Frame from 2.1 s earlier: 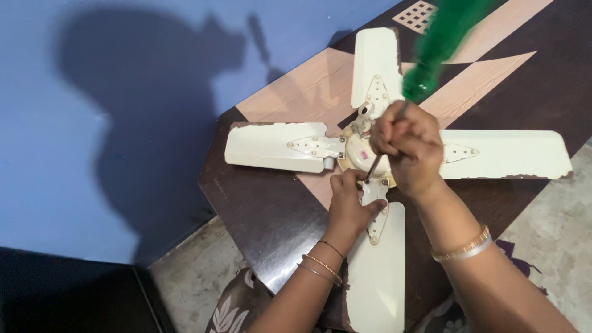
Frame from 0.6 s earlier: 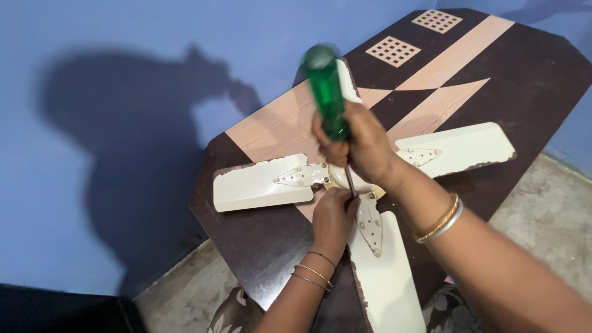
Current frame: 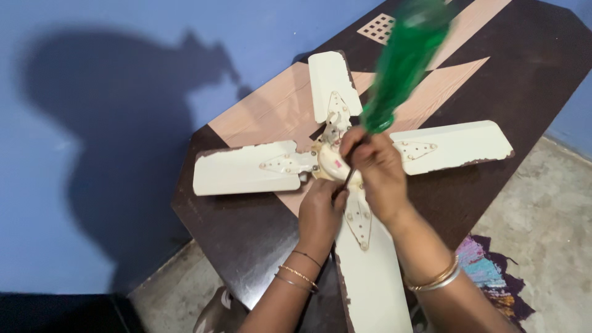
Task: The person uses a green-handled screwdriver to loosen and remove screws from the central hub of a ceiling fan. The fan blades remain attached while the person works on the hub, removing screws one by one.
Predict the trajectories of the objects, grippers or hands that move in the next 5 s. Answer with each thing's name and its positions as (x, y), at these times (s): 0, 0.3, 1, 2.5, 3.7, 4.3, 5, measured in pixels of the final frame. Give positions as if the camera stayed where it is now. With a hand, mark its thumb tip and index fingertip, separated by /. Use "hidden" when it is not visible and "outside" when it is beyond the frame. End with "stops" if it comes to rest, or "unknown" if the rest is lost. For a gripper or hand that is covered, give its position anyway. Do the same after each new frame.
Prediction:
green-handled screwdriver: (375, 125) (462, 104) (483, 70) (429, 87) (391, 77) (394, 77) (413, 89)
left hand: (346, 193)/(341, 188) (364, 209)/(340, 179) (336, 209)/(326, 180) (367, 219)/(358, 188) (364, 158)/(371, 166) (361, 194)/(357, 171) (352, 188)/(357, 173)
right hand: (357, 140)/(345, 142) (425, 128)/(402, 135) (457, 96)/(426, 94) (413, 112)/(394, 126) (380, 60)/outside (417, 40)/(405, 41) (439, 28)/outside

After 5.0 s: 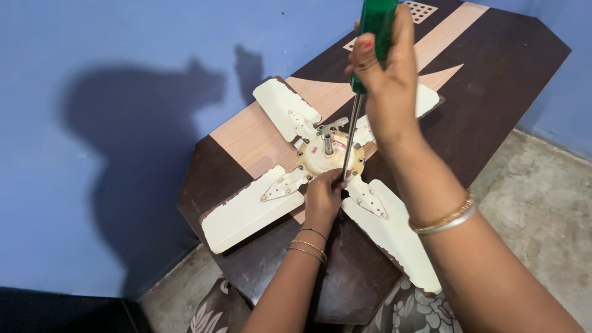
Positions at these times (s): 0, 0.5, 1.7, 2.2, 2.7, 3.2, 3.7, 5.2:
green-handled screwdriver: (361, 86) (374, 82) (397, 107) (409, 95) (407, 97) (399, 99) (391, 99) (385, 102)
left hand: (342, 184)/(346, 171) (342, 186)/(342, 171) (335, 183)/(333, 184) (341, 181)/(332, 177) stops
right hand: (367, 39)/(365, 16) (393, 48)/(399, 20) (381, 137)/(375, 130) (381, 130)/(378, 121) (379, 131)/(374, 122) (373, 131)/(369, 125) (370, 134)/(365, 126) (365, 134)/(360, 129)

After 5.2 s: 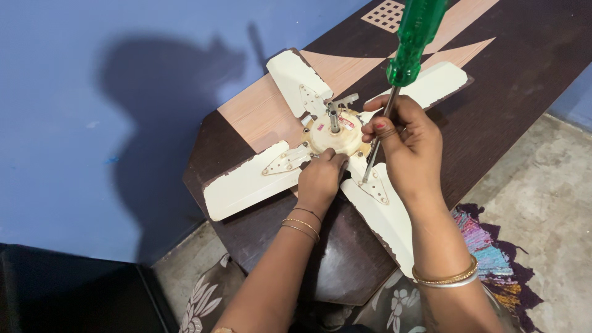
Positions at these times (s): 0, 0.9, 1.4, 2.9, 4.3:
green-handled screwdriver: (400, 79) (419, 72) (409, 75) stops

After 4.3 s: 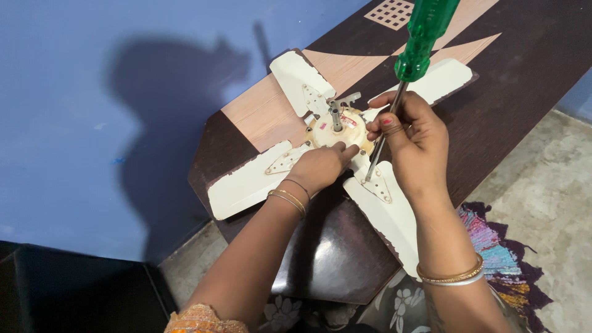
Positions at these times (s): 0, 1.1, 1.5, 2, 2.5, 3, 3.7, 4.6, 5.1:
green-handled screwdriver: (409, 74) (406, 74) (408, 71) (404, 72) (400, 74) (405, 72) (429, 67) (480, 44) (406, 81)
left hand: (345, 165)/(353, 151) (348, 162)/(346, 157) (345, 164)/(339, 159) (337, 167)/(336, 161) (338, 168)/(337, 162) (325, 190)/(326, 184) (324, 185)/(326, 182) (329, 183)/(331, 171) (344, 200)/(313, 163)
right hand: (382, 111)/(376, 106) (380, 111)/(374, 106) (379, 109)/(374, 104) (376, 110)/(372, 103) (375, 111)/(371, 104) (378, 109)/(373, 104) (393, 105)/(390, 99) (426, 84)/(425, 82) (371, 110)/(370, 102)

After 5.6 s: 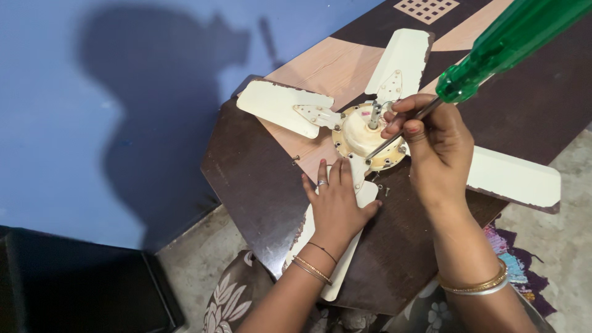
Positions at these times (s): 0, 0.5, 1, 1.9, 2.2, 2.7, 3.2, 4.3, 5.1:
green-handled screwdriver: (450, 90) (450, 83) (453, 80) (450, 62) (436, 68) (420, 83) (443, 81) (377, 282) (462, 99)
left hand: (379, 207)/(344, 160) (381, 204)/(362, 157) (381, 200)/(362, 156) (377, 200)/(362, 163) (375, 199)/(360, 161) (378, 197)/(362, 160) (376, 197)/(358, 162) (359, 175)/(359, 159) (350, 167)/(348, 152)
right hand: (409, 122)/(403, 108) (405, 117)/(400, 102) (404, 113)/(401, 106) (493, 41)/(440, 62) (494, 34)/(423, 69) (408, 99)/(449, 41) (423, 92)/(444, 62) (373, 186)/(342, 179) (393, 125)/(400, 120)

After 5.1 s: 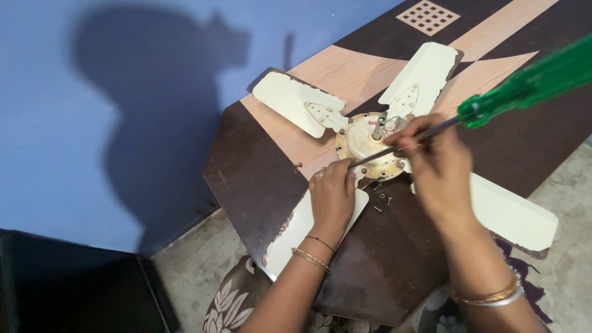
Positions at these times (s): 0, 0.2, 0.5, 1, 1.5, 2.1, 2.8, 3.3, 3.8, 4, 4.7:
green-handled screwdriver: (470, 114) (492, 99) (473, 94) (466, 97) (459, 99) (432, 91) (404, 109) (422, 89) (574, 66) (589, 46) (540, 71)
left hand: (353, 176)/(351, 161) (355, 183)/(350, 164) (360, 187)/(358, 172) (359, 186)/(357, 171) (359, 186)/(359, 171) (359, 178)/(364, 167) (359, 181)/(358, 167) (361, 184)/(339, 163) (355, 187)/(341, 166) stops
right hand: (400, 137)/(407, 133) (426, 121)/(433, 119) (417, 121)/(427, 121) (416, 123)/(420, 125) (413, 124)/(416, 125) (406, 129)/(396, 127) (379, 130)/(382, 128) (379, 130)/(400, 124) (490, 98)/(497, 85) (509, 91)/(513, 83) (476, 111)/(474, 105)

